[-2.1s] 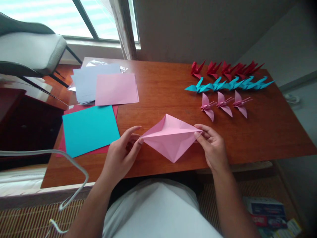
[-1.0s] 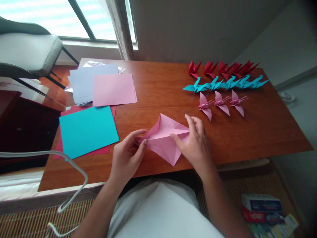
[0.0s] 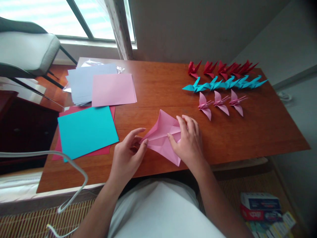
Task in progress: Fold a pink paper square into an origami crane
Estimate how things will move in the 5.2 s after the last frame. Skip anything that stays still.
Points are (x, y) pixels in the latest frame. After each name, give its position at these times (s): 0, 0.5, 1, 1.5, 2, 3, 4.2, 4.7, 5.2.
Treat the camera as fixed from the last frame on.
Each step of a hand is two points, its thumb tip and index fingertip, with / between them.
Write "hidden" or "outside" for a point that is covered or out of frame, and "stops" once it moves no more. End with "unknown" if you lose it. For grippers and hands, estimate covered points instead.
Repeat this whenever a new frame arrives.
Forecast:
pink origami paper: (164, 136) (167, 136) (165, 136) (170, 136) (171, 136) (169, 143) (165, 141) (163, 143) (166, 138)
left hand: (150, 141)/(146, 132) (149, 141)/(146, 132) (151, 143)/(150, 133) (152, 142)/(150, 133) (150, 146)/(149, 129) (156, 155)/(158, 134) (156, 157)/(157, 136) (160, 151)/(155, 128) (165, 152)/(160, 136)
right hand: (171, 133)/(177, 117) (178, 131)/(185, 115) (170, 134)/(173, 116) (193, 127)/(193, 116) (190, 137)/(185, 120) (178, 152)/(177, 130) (174, 151)/(171, 129) (170, 151)/(168, 130) (164, 148)/(163, 138)

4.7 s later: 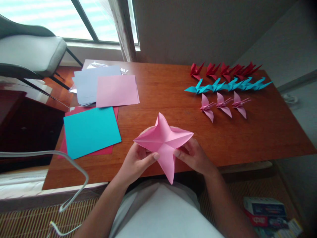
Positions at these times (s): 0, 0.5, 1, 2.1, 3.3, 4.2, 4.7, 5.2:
pink origami paper: (165, 143) (168, 139) (168, 139) (167, 135) (170, 137) (168, 137) (166, 136) (165, 135)
left hand: (162, 152)/(157, 129) (167, 153)/(163, 137) (162, 154)/(162, 145) (161, 151)/(155, 127) (163, 153)/(158, 130) (155, 146)/(153, 134) (152, 147)/(153, 135) (150, 144)/(147, 132)
right hand: (172, 152)/(170, 131) (166, 148)/(165, 139) (169, 146)/(167, 142) (166, 149)/(165, 138) (173, 157)/(169, 153) (166, 159)/(164, 153) (160, 157)/(164, 151) (174, 159)/(171, 136)

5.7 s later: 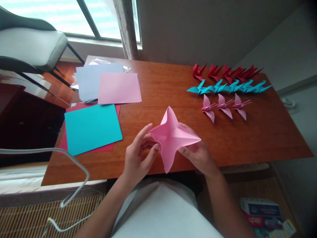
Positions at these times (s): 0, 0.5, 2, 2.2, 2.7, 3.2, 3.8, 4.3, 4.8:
pink origami paper: (171, 138) (169, 144) (166, 145) (166, 145) (168, 141) (170, 147) (170, 148) (175, 145) (175, 144)
left hand: (159, 147)/(152, 126) (162, 153)/(165, 135) (160, 144)/(161, 142) (162, 146)/(163, 141) (163, 148)/(162, 134) (165, 151)/(167, 144) (164, 148)/(162, 144) (168, 158)/(174, 142) (170, 154)/(174, 139)
right hand: (178, 148)/(179, 124) (174, 157)/(173, 133) (169, 160)/(168, 136) (168, 156)/(168, 135) (171, 151)/(169, 133) (172, 148)/(171, 144) (171, 148)/(171, 133) (174, 142)/(172, 131) (173, 140)/(172, 128)

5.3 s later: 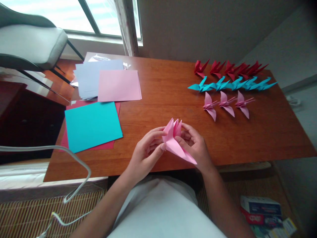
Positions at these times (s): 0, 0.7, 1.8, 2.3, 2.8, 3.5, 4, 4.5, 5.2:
pink origami paper: (175, 141) (171, 138) (171, 139) (171, 140) (167, 139) (162, 137) (162, 136) (163, 135) (165, 133)
left hand: (167, 146)/(170, 136) (165, 145)/(166, 145) (167, 147)/(166, 151) (167, 147)/(161, 158) (169, 147)/(164, 142) (159, 140)/(156, 148) (161, 140)/(156, 145) (162, 142)/(157, 145) (165, 142)/(162, 141)
right hand: (174, 138)/(175, 126) (177, 137)/(177, 128) (179, 137)/(178, 132) (179, 138)/(179, 133) (178, 140)/(178, 135) (175, 140)/(175, 136) (175, 140)/(175, 135) stops

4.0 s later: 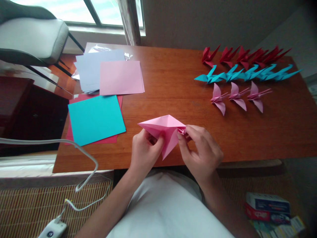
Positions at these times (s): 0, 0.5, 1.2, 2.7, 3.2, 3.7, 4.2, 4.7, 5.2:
pink origami paper: (166, 130) (167, 130) (169, 127) (173, 131) (173, 131) (172, 133) (172, 136) stops
left hand: (164, 134)/(159, 140) (165, 136)/(161, 140) (169, 137)/(166, 136) (166, 139)/(167, 118) (165, 145)/(166, 130) (169, 141)/(167, 138) (165, 149)/(168, 130) (163, 147)/(167, 125) (164, 148)/(166, 121)

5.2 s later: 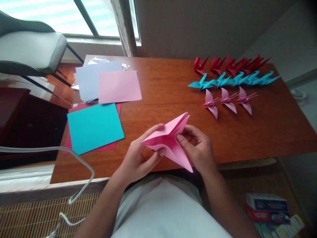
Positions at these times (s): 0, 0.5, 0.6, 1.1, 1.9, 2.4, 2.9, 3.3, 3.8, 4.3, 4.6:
pink origami paper: (171, 139) (170, 138) (171, 138) (172, 139) (170, 145) (169, 146) (169, 141) (169, 138) (167, 130) stops
left hand: (163, 152)/(163, 127) (163, 152)/(163, 126) (164, 152)/(163, 127) (165, 152)/(165, 131) (165, 151)/(163, 130) (164, 152)/(158, 147) (161, 144)/(167, 143) (168, 149)/(169, 143) (168, 141)/(166, 137) (169, 141)/(165, 136) (164, 137)/(162, 130)
right hand: (177, 136)/(176, 130) (177, 140)/(179, 128) (177, 140)/(178, 129) (177, 144)/(177, 131) (176, 147)/(177, 134) (174, 146)/(173, 136) (176, 141)/(176, 140) (179, 136)/(175, 138) (174, 138)/(173, 137) (173, 137)/(172, 135) (171, 137)/(176, 126)

